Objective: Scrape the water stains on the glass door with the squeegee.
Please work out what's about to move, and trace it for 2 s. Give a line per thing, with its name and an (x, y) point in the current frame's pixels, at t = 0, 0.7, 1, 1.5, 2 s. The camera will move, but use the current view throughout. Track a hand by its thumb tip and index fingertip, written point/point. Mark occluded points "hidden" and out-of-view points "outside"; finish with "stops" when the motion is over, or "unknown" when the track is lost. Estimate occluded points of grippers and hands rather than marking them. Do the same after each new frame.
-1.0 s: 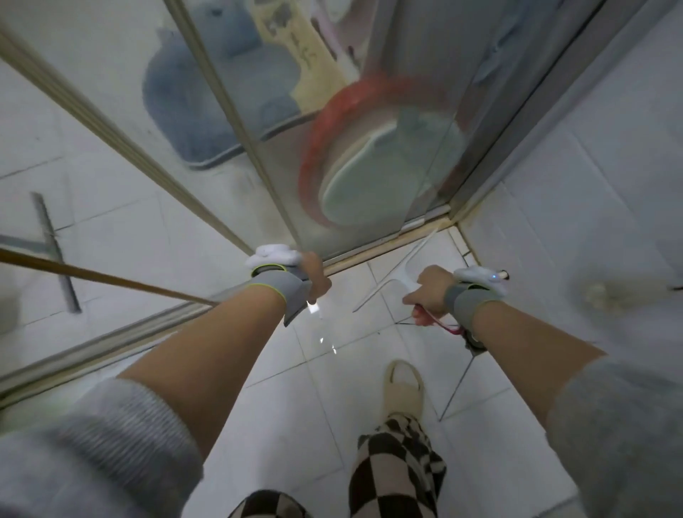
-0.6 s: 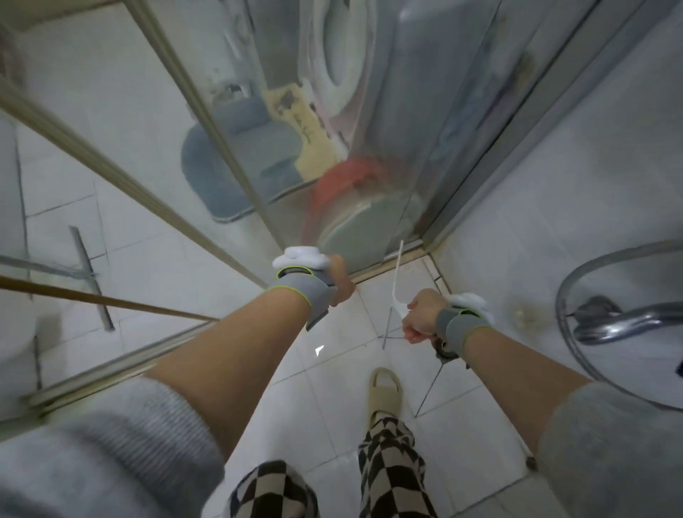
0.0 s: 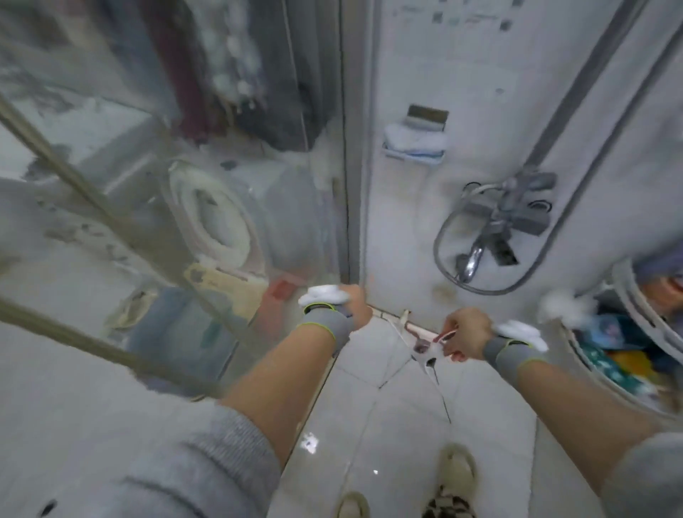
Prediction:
white squeegee with red handle: (420, 350) outside outside hidden hidden
left hand: (365, 307)/(356, 313) outside outside unknown
right hand: (448, 349)/(446, 343) outside unknown

